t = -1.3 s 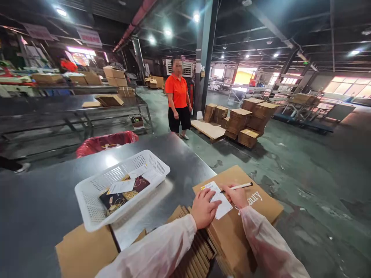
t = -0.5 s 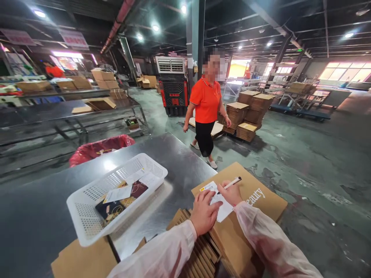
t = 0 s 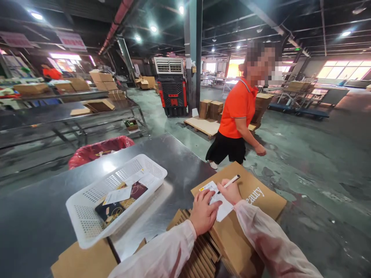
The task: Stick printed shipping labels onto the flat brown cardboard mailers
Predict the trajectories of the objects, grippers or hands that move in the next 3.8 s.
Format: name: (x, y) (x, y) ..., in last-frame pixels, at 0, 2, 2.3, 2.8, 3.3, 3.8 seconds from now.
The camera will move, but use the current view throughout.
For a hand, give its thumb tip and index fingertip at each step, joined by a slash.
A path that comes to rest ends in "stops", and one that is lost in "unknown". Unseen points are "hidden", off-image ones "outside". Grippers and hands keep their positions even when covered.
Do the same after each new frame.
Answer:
strip of shipping labels on backing paper: (219, 202) outside (100, 262) outside hidden hidden
left hand: (215, 208)/(222, 203) outside outside/(47, 264) outside/(81, 275) unknown
right hand: (217, 182)/(224, 190) outside/(95, 275) (104, 261)/(117, 251) outside unknown

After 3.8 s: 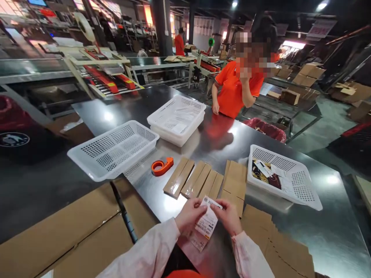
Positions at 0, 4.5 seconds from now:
right hand: (211, 203)/(210, 204) (215, 178)/(219, 181)

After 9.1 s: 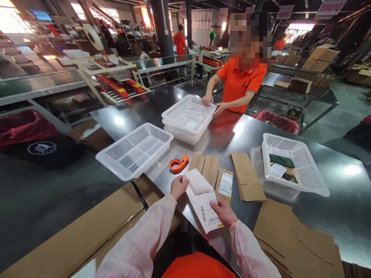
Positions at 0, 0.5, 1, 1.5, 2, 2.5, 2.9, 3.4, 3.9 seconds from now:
strip of shipping labels on backing paper: (203, 201) (200, 207) (202, 206) (206, 194) (207, 197) (170, 216) (161, 181) (174, 181) (188, 196)
printed shipping label: (208, 214) (201, 209) (203, 206) (210, 173) (209, 170) stops
printed shipping label: hidden hidden hidden hidden hidden hidden (175, 190) (183, 189) (191, 192)
left hand: (189, 180)/(189, 178) (194, 194)/(198, 190) (206, 193)/(203, 198) (209, 181)/(209, 186) (208, 189)/(208, 195) (168, 202)/(171, 216) (142, 161)/(153, 167) (183, 192)/(183, 195) (189, 180)/(189, 187)
right hand: (209, 201)/(207, 205) (201, 199)/(198, 204) (205, 190)/(205, 192) (211, 162)/(212, 163) (210, 161)/(211, 161) (189, 172)/(190, 166) (182, 194)/(179, 195) (181, 188)/(184, 188) (191, 175)/(192, 178)

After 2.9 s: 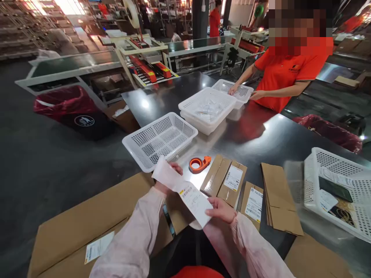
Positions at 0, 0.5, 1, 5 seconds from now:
strip of shipping labels on backing paper: (183, 189) (195, 190) (208, 210) (257, 266)
printed shipping label: (197, 204) (204, 202) (212, 206) (238, 196)
left hand: (165, 161)/(175, 169) (205, 207)/(204, 210) (212, 191)/(210, 198) (260, 237)/(252, 242)
right hand: (206, 214)/(200, 211) (204, 203)/(205, 201) (215, 186)/(214, 189) unknown

